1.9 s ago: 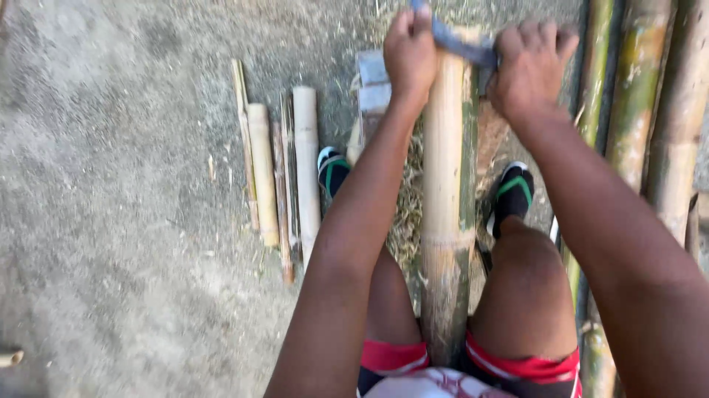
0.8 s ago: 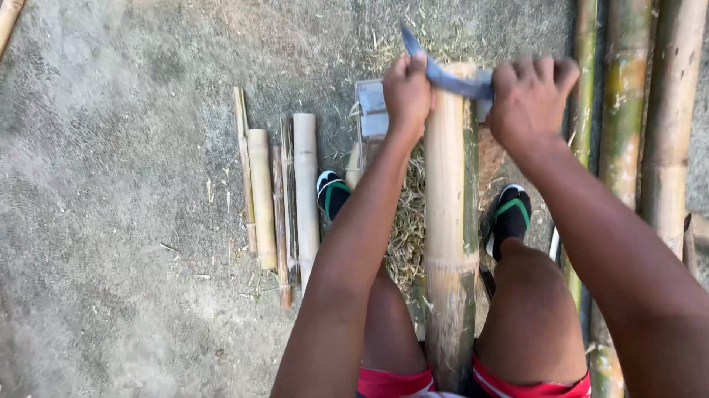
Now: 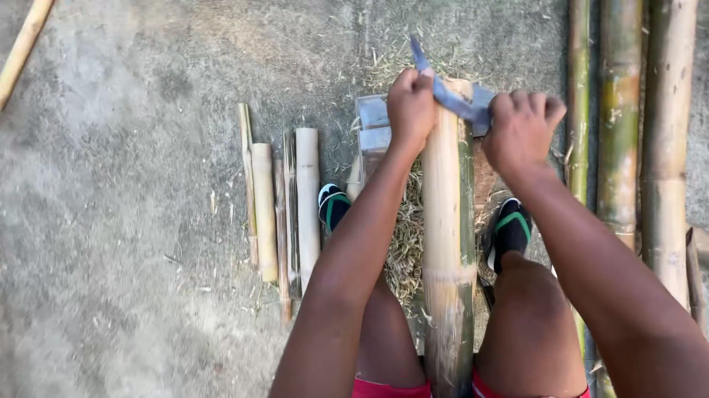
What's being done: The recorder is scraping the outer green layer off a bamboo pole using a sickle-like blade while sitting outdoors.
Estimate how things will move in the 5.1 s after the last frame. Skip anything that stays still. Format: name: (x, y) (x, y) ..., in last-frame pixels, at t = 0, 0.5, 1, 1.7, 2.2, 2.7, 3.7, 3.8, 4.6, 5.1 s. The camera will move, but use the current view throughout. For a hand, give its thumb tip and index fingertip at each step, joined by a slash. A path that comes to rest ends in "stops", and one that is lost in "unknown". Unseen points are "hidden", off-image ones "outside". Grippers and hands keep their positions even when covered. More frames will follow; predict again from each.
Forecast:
curved sickle blade: (461, 107) (469, 75) (535, 113) (485, 99) (460, 70) (455, 74) (455, 185) (455, 203) (461, 159) (462, 92)
thick half-peeled green bamboo pole: (449, 238) (449, 238) (457, 261) (438, 288) (429, 252) (424, 253) (426, 285) (427, 289) (422, 275) (415, 267)
left hand: (423, 48)/(423, 65) (428, 37)/(429, 62) (486, 246)/(419, 196) (460, 259)/(436, 230) (415, 76)/(400, 38) (416, 85)/(413, 51) (420, 211)/(410, 169) (415, 226)/(406, 181) (432, 175)/(416, 135) (423, 116)/(418, 89)
right hand: (495, 105)/(504, 88) (492, 103)/(491, 94) (514, 136)/(535, 126) (511, 115)/(504, 141) (471, 79)/(495, 92) (463, 84)/(493, 96) (462, 198)/(490, 202) (464, 215)/(492, 221) (481, 171)/(499, 196) (471, 108)/(503, 106)

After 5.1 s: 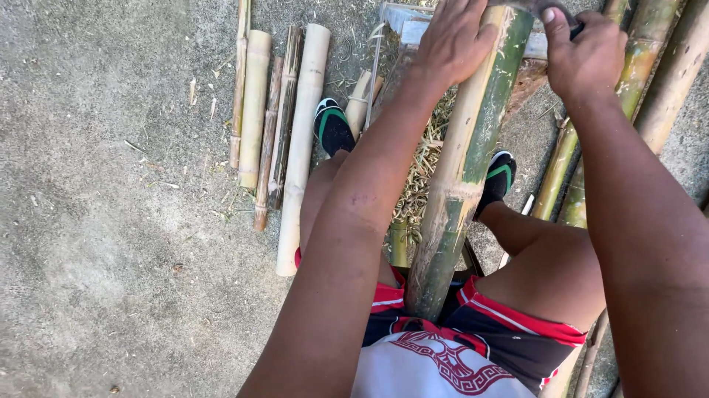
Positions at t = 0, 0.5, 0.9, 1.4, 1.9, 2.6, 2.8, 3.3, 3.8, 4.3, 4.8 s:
curved sickle blade: (536, 6) (507, 91) (477, 194) (522, 41) (511, 60) (493, 155) (515, 79) outside (519, 47) (499, 126) (483, 190)
thick half-peeled green bamboo pole: (462, 166) (469, 158) (471, 162) (459, 163) (458, 160) (475, 160) (473, 159) (470, 157) (471, 155) (477, 156) (484, 149)
left hand: (487, 30)/(483, 5) (468, 115)/(463, 64) (444, 222)/(432, 182) (486, 61)/(479, 15) (469, 86)/(466, 35) (458, 182)/(446, 135) (472, 104)/(465, 55) (490, 24)/outside (471, 81)/(475, 21) (458, 159)/(457, 105) (460, 213)/(454, 178)
right hand: (551, 15)/(574, 24) (522, 101)/(533, 122) (493, 199)/(511, 202) (541, 53)/(553, 80) (530, 70)/(552, 89) (511, 164)/(522, 182) (534, 87)/(540, 118) outside/(560, 18) (532, 60)/(542, 74) (510, 136)/(524, 144) (490, 193)/(504, 199)

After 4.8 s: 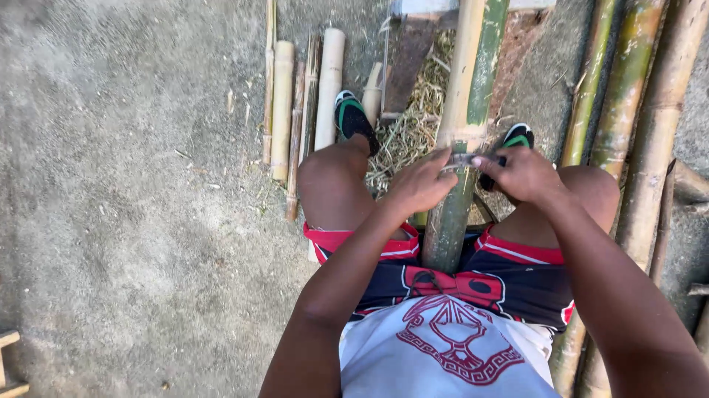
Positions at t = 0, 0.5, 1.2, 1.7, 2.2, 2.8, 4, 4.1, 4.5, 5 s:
curved sickle blade: (470, 160) (485, 30) outside (482, 71) (469, 150) (480, 82) (481, 28) (481, 41) (478, 103) (475, 145)
thick half-peeled green bamboo pole: (464, 119) (454, 119) (449, 125) (457, 125) (459, 140) (459, 116) (453, 116) (454, 117) (462, 121) (462, 132)
left hand: (447, 181)/(442, 153) (457, 57)/(456, 8) (451, 3)/outside (448, 93)/(451, 51) (447, 167)/(444, 127) (452, 103)/(440, 64) (444, 47)/(445, 6) (445, 60)/(445, 19) (445, 126)/(444, 86) (449, 172)/(442, 128)
right hand: (476, 162)/(494, 169) (495, 34)/(506, 60) (493, 3)/(502, 27) (490, 79)/(504, 92) (480, 159)/(492, 162) (494, 90)/(500, 116) (489, 38)/(498, 62) (488, 51)/(499, 73) (486, 113)/(497, 123) (483, 156)/(497, 163)

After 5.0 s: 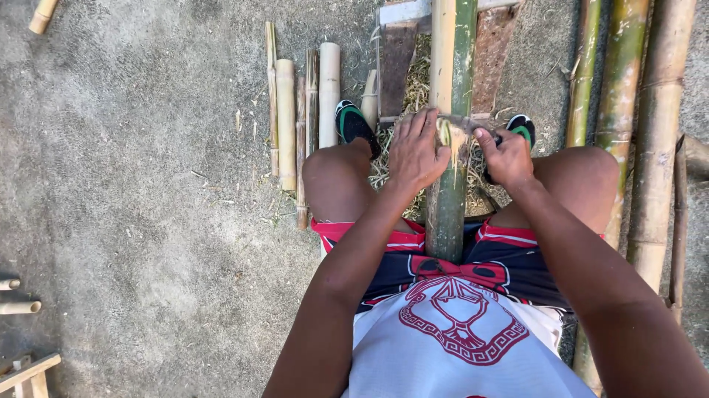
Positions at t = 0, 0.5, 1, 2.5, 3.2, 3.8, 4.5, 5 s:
curved sickle blade: (468, 124) (466, 133) outside (464, 96) (456, 174) (457, 3) outside outside
thick half-peeled green bamboo pole: (451, 111) (454, 109) (444, 107) (444, 104) (441, 101) (438, 97) (434, 85) (432, 93)
left hand: (442, 152)/(431, 109) (441, 165)/(425, 121) (435, 4)/outside (435, 124)/(431, 77) (440, 208)/(421, 160) (429, 32)/outside outside (419, 7)/outside
right hand: (479, 134)/(496, 141) (479, 145)/(492, 152) outside/(477, 18) (469, 105)/(482, 116) (463, 175)/(473, 173) (467, 12)/(473, 36) outside outside/(463, 5)

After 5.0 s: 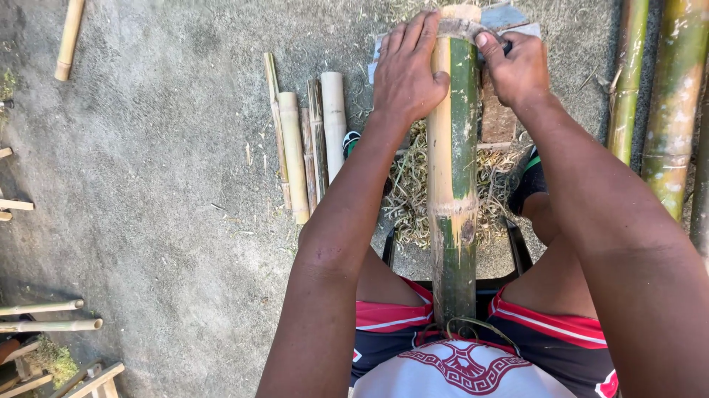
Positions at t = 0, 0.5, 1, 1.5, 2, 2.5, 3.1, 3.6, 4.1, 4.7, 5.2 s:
curved sickle blade: (470, 30) (477, 94) (488, 163) (486, 238) (492, 206) (499, 178) (499, 170) (562, 61) (464, 9) (459, 13) (463, 24)
thick half-peeled green bamboo pole: (453, 175) (453, 189) (463, 192) (463, 201) (470, 217) (457, 200) (458, 196) (458, 193) (449, 193) (448, 195) (448, 201)
left hand: (432, 73)/(430, 4) (444, 140)/(444, 74) (455, 204)/(454, 146) (452, 275)/(447, 228) (462, 270)/(431, 223) (487, 269)/(433, 213) (484, 266)/(432, 210) (481, 262)/(435, 203) (411, 44)/(393, 8) (408, 41)/outside (414, 66)/(412, 3)
right hand: (480, 34)/(489, 61) (485, 102)/(498, 122) (492, 165)/(505, 179) (494, 238)/(501, 242) (507, 230)/(506, 235) (527, 217)/(514, 231) (528, 209)/(514, 222) (581, 106)/(558, 126) (491, 13)/(496, 48) (471, 18)/(493, 40) (474, 33)/(484, 60)

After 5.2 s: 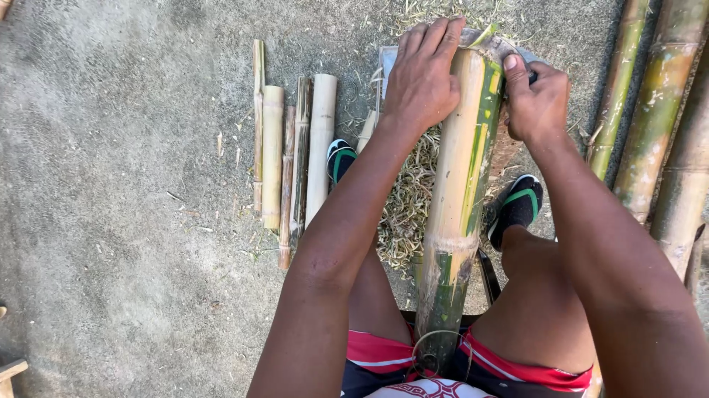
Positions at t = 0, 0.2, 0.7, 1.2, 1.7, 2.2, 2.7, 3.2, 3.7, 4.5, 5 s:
curved sickle blade: (498, 45) (496, 51) (503, 29) (498, 28) (494, 27) (492, 61) (485, 106) (487, 35) (490, 49) (490, 28) (497, 61)
left hand: (442, 76)/(455, 14) (447, 81)/(451, 18) (446, 58)/outside (444, 62)/outside (441, 61)/outside (446, 95)/(455, 28) (451, 138)/(459, 67) (438, 70)/outside (439, 83)/(459, 15) (442, 67)/outside (450, 88)/(464, 19)
right hand: (509, 56)/(509, 83) (508, 58)/(507, 91) (520, 33)/(520, 69) (512, 34)/(517, 65) (507, 32)/(514, 61) (503, 69)/(500, 99) (497, 112)/(496, 136) (498, 40)/(512, 59) (501, 61)/(500, 84) (503, 36)/(512, 62) (512, 69)/(507, 101)

